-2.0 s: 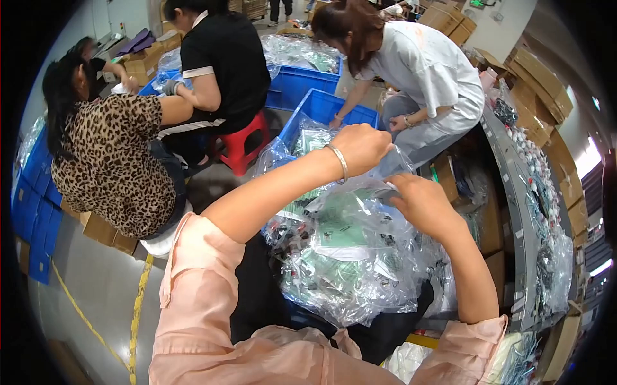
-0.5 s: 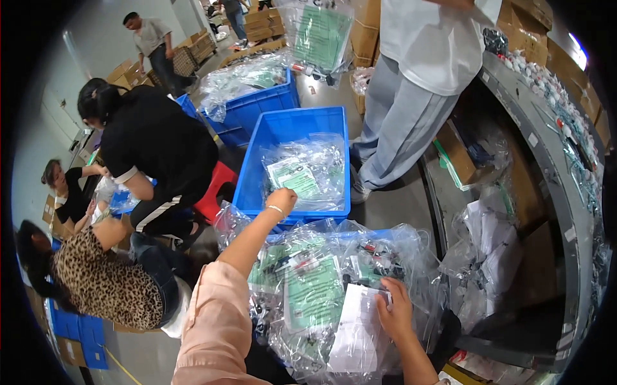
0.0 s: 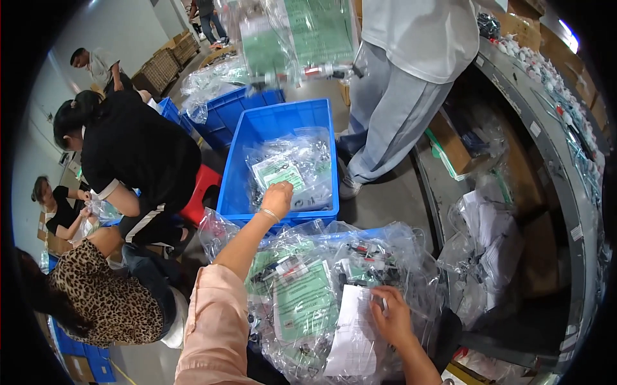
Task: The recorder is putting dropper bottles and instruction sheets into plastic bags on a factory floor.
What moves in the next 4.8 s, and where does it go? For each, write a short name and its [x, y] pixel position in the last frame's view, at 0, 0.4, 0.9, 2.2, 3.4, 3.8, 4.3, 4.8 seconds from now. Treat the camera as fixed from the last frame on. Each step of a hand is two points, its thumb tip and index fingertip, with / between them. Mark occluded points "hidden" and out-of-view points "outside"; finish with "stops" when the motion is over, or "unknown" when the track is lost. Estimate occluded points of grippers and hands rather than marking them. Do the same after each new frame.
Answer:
white instruction sheet: [355, 332] [361, 313] [379, 288] [348, 299] [362, 299] [366, 256] [340, 262] [340, 262]
clear plastic bag with printed sheet: [281, 175] [291, 171] [351, 293] [330, 253] [359, 280] [361, 280] [347, 285] [347, 285]
small dropper bottle: hidden [392, 302] [381, 360] [369, 341] hidden hidden hidden hidden
left hand: [292, 194]/[291, 192] [257, 182]/[254, 177] [346, 375]/[349, 370] [287, 273]/[277, 267] [323, 292]/[311, 276] [317, 326]/[314, 322] [334, 343]/[334, 327] [144, 375]/[128, 369]
right hand: [374, 305]/[375, 292] [371, 301]/[369, 293] [368, 348]/[361, 354] [348, 330]/[353, 336] [343, 344]/[345, 324] [340, 344]/[336, 329] [343, 348]/[328, 347] [367, 323]/[356, 315]

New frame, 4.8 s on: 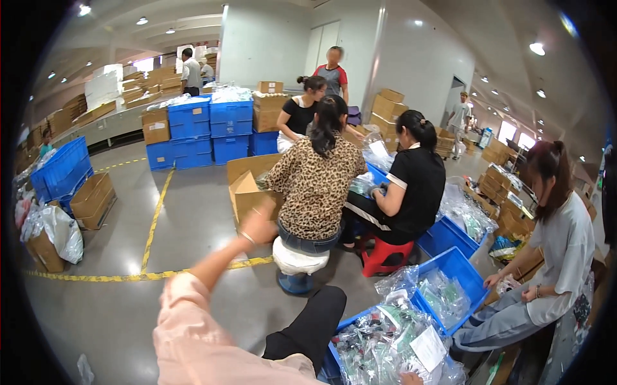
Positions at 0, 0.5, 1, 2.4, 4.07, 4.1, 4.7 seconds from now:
blue crate heaped with plastic bags: [390, 351] [390, 351] [390, 351] [383, 352] [379, 309] [382, 310] [413, 319]
left hand: [275, 222]/[275, 204] [288, 201]/[293, 187] outside/[399, 378] [329, 343]/[327, 348] [351, 328]/[349, 326] [348, 329]/[346, 327] [300, 358]/[297, 360]
right hand: [403, 383]/[403, 374] outside/[399, 369] outside [442, 380]/outside outside/[418, 367] outside/[405, 383] outside

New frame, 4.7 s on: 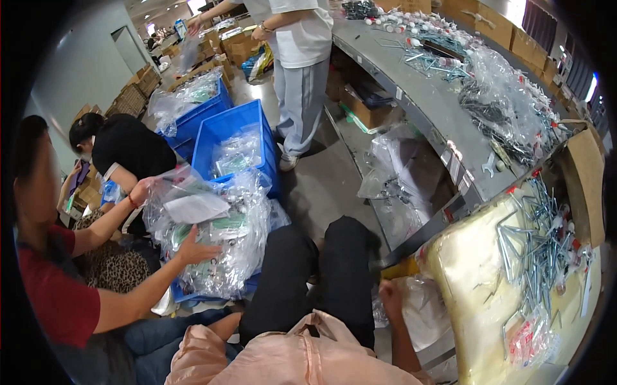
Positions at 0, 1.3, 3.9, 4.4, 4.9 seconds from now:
clear zip bag with black symbols: hidden hidden [240, 158] [227, 121] [203, 133]
left hand: [252, 322]/[255, 323] [219, 253]/[232, 246] [212, 137]/[211, 139] [190, 91]/[192, 96] [166, 88]/[169, 94]
right hand: [381, 287]/[377, 284] [355, 298]/[363, 290] unknown

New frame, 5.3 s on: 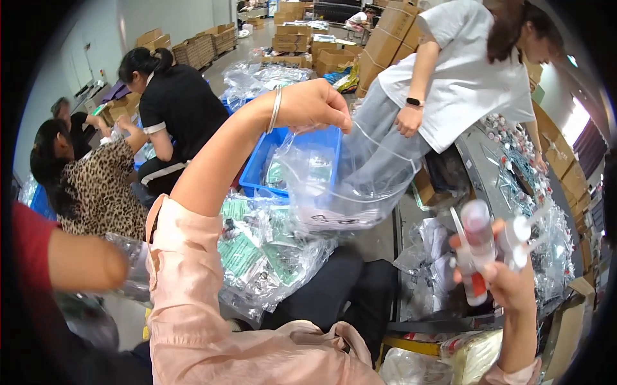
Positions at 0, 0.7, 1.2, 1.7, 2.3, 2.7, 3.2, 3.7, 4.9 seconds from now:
clear zip bag with black symbols: [352, 178] [190, 197] [240, 257] [240, 257] [240, 257] hidden hidden hidden hidden
bunch of dropper bottles: [490, 245] [420, 203] [335, 246] [287, 258] [247, 243] [247, 248] [268, 236] [357, 249] [371, 246]
clear plastic bag with green sheet: hidden hidden hidden hidden hidden hidden hidden [286, 160] [298, 135]
left hand: [349, 126]/[343, 131] [206, 149]/[207, 146] [289, 272]/[294, 260] [253, 252]/[249, 248] [243, 252]/[236, 246] [233, 244]/[226, 237] [246, 242]/[237, 229] [263, 204]/[264, 195] [293, 111]/[291, 111]
right hand: [488, 270]/[485, 239] [426, 218]/[402, 188] [334, 254]/[328, 246] [280, 263]/[282, 266] [242, 249]/[243, 244] [241, 257]/[241, 252] [262, 239]/[262, 230] [352, 254]/[345, 242] [366, 247]/[366, 238]

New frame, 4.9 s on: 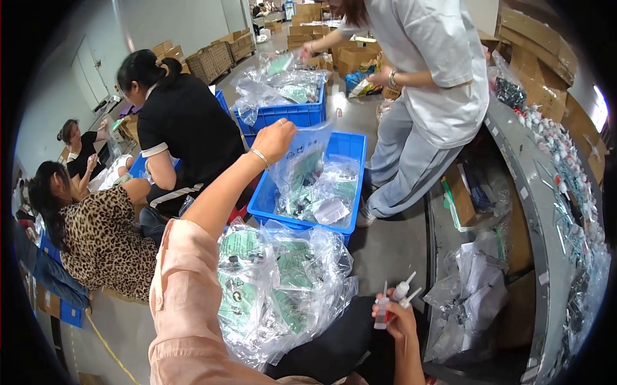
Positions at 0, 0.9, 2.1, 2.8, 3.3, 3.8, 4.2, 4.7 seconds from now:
bunch of dropper bottles: [393, 301] [357, 280] [342, 312] [360, 304] [352, 279] [467, 325] [423, 339] [400, 330]
clear plastic bag with green sheet: [302, 164] [312, 310] [316, 321] [322, 311] [304, 283] [297, 264] [289, 308] [298, 280]
left hand: [293, 132]/[290, 132] [308, 282]/[313, 277] [312, 312]/[317, 318] [305, 301]/[306, 309] [261, 244]/[263, 253] [260, 250]/[262, 255] [301, 302]/[300, 301] [311, 203]/[310, 201]
right hand: [387, 304]/[389, 291] [338, 298]/[344, 277] [323, 324]/[329, 303] [341, 304]/[357, 288] [327, 283]/[333, 266] [444, 315]/[452, 303] [411, 341]/[413, 331] [390, 333]/[388, 324]

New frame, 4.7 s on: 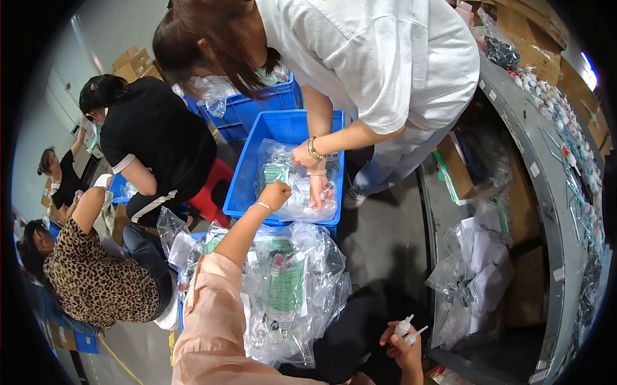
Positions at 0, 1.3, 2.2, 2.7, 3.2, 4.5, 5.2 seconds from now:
bunch of dropper bottles: [404, 332] [400, 329] [390, 291] [305, 240] [352, 278] [310, 277] [418, 335]
clear plastic bag with green sheet: [280, 178] [296, 187] [238, 183] [250, 298] [251, 292] [199, 246] [289, 318]
left hand: [291, 195]/[290, 192] [303, 198]/[300, 194] [238, 99]/[235, 97] [268, 258]/[252, 253] [215, 239]/[201, 240] [150, 149]/[151, 161] [277, 325]/[271, 323]
right hand: [393, 337]/[390, 325] [389, 336]/[384, 326] [368, 300]/[375, 285] [271, 244]/[282, 233] [336, 292]/[343, 272] [300, 280]/[291, 251] [399, 336]/[402, 323]

